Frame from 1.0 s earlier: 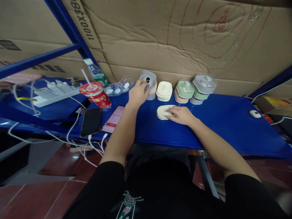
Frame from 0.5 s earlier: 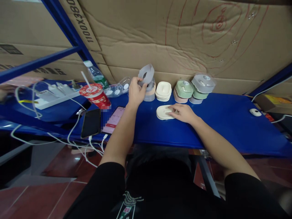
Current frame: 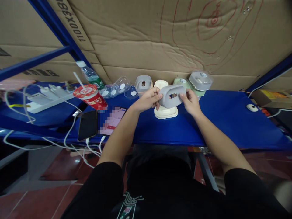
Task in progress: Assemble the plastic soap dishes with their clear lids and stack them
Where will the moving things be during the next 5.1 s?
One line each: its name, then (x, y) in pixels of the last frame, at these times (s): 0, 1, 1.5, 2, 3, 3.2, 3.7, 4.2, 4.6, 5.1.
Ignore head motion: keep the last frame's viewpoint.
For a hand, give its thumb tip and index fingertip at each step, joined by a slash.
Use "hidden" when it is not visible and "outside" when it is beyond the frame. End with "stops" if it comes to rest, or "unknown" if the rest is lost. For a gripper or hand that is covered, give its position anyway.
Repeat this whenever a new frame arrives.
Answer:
grey soap dish shell: (172, 96) (167, 112) (166, 111) (166, 112) (166, 114) (166, 114) (166, 112) (168, 108) (184, 82) (181, 81)
clear plastic lid: (122, 84) (122, 84) (123, 85) (137, 93) (166, 110) (166, 109) (166, 108) (168, 104) (185, 78) (180, 78)
clear plastic lid: (131, 92) (131, 92) (131, 92) (131, 92) (131, 92) (131, 92) (131, 92) (131, 92) (131, 92) (120, 90)
left hand: (165, 93)/(159, 96) (139, 97)/(138, 99) (135, 94)/(133, 94) unknown
right hand: (180, 93)/(179, 92) (172, 105)/(174, 105) (172, 106)/(174, 105) (172, 104)/(174, 104) (170, 105)/(179, 114) (171, 106)/(180, 115) (171, 109)/(174, 103) (172, 114)/(169, 99) (182, 90)/(193, 77) (176, 83)/(187, 74)

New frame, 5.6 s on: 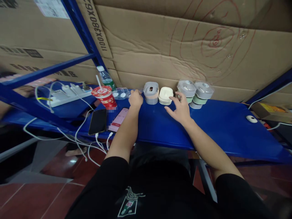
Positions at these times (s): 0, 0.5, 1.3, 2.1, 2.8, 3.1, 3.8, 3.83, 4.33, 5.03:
clear plastic lid: (135, 91) (150, 80) (156, 83) (173, 103) (173, 113) (173, 116) (174, 113) (175, 112) (180, 100) (193, 87)
cream soap dish tray: (166, 94) (166, 93) (165, 94) (172, 116) (172, 116) (175, 121) (178, 116) stops
grey soap dish shell: (151, 89) (151, 89) (151, 89) (151, 89) (151, 89) (151, 89) (151, 89) (151, 89) (152, 88) (169, 92)
left hand: (139, 95)/(141, 93) (148, 85)/(142, 87) (155, 85)/(150, 86) (168, 98)/(165, 98) (169, 110)/(165, 110) (169, 117)/(165, 116) (170, 122)/(169, 110) (170, 122)/(169, 110) (153, 97)/(153, 91) (160, 90)/(157, 93)
right hand: (166, 107)/(168, 96) (168, 106)/(169, 98) (170, 106)/(166, 104) (180, 111)/(176, 104) (177, 106)/(175, 107) (174, 110)/(174, 112) (173, 113)/(175, 110) (173, 115)/(174, 109) (174, 109)/(178, 95) (181, 96)/(186, 83)

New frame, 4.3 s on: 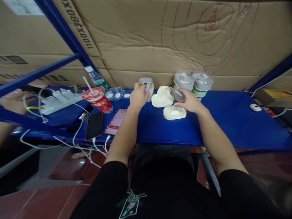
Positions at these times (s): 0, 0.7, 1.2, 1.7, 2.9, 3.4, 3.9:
clear plastic lid: (177, 95) (191, 79) (179, 101) (174, 110) (170, 110) (171, 109) (181, 106)
cream soap dish tray: (162, 100) (162, 100) (162, 100) (163, 99) (164, 99) (167, 89) (166, 96)
grey soap dish shell: (146, 85) (166, 87) (177, 111) (174, 113) (170, 113) (171, 112) (181, 109)
left hand: (149, 94)/(149, 88) (155, 86)/(152, 90) (169, 106)/(162, 113) (163, 104)/(161, 111) (154, 106)/(159, 103) (160, 97)/(160, 96) (156, 88)/(157, 89)
right hand: (172, 105)/(175, 90) (177, 91)/(182, 75) (174, 109)/(175, 94) (178, 121)/(173, 103) (176, 122)/(169, 101) (179, 122)/(173, 103) (186, 118)/(183, 101)

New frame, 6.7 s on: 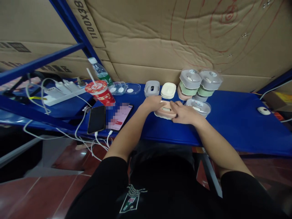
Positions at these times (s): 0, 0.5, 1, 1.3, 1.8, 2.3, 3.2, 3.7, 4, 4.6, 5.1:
pink soap dish shell: (166, 109) (168, 108) (167, 108) (166, 107) (166, 108) (166, 108) (167, 109) (167, 109) (167, 108) (170, 109) (195, 107)
clear plastic lid: (133, 89) (133, 89) (133, 89) (133, 89) (133, 89) (136, 85) (166, 94) (167, 106) (167, 105) (171, 106) (196, 104)
left hand: (165, 103)/(160, 102) (163, 100)/(162, 100) (163, 100)/(162, 100) (156, 97)/(154, 93) (138, 86)/(132, 85) (139, 87)/(138, 84) (160, 87)/(162, 88) (164, 98)/(159, 103) (164, 99)/(159, 103) (169, 99)/(164, 105) (175, 105)/(176, 110)
right hand: (173, 119)/(169, 103) (172, 117)/(171, 100) (170, 117)/(170, 101) (169, 118)/(169, 102) (169, 118)/(167, 103) (169, 118)/(168, 104) (170, 108)/(171, 90) (172, 116)/(168, 101) (172, 116)/(169, 102) (168, 114)/(171, 106) (168, 110)/(172, 110)

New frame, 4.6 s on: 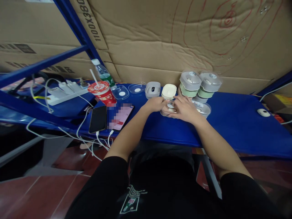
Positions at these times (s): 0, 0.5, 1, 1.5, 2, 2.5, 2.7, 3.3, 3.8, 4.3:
pink soap dish shell: (171, 110) (195, 107) stops
clear plastic lid: (171, 107) (196, 105) stops
clear plastic lid: (137, 88) (137, 88) (137, 88) (137, 89) (138, 88) (144, 75) (140, 80) (138, 91) stops
cream soap dish tray: (169, 91) (169, 91) (169, 91) (169, 91) (169, 95) (164, 108) (163, 111) (163, 112) stops
grey soap dish shell: (153, 89) (153, 89) (153, 89) (153, 89) (153, 89) (153, 89) (153, 89) (157, 88) (163, 82) (165, 108)
left hand: (169, 100)/(165, 106) (175, 106)/(176, 110) (148, 85)/(149, 84) (139, 94)/(139, 91) (137, 90)/(139, 87) (139, 83)/(139, 78) (139, 87)/(138, 83) (157, 98)/(157, 93) (151, 87)/(151, 78) (160, 101)/(152, 104)
right hand: (169, 115)/(171, 107) (169, 110)/(172, 111) (170, 112)/(172, 109) (165, 115)/(164, 106) (167, 105)/(166, 97) (175, 114)/(170, 115) (176, 113)/(172, 116) (173, 112)/(167, 115) (171, 104)/(172, 87) (167, 117)/(163, 98)

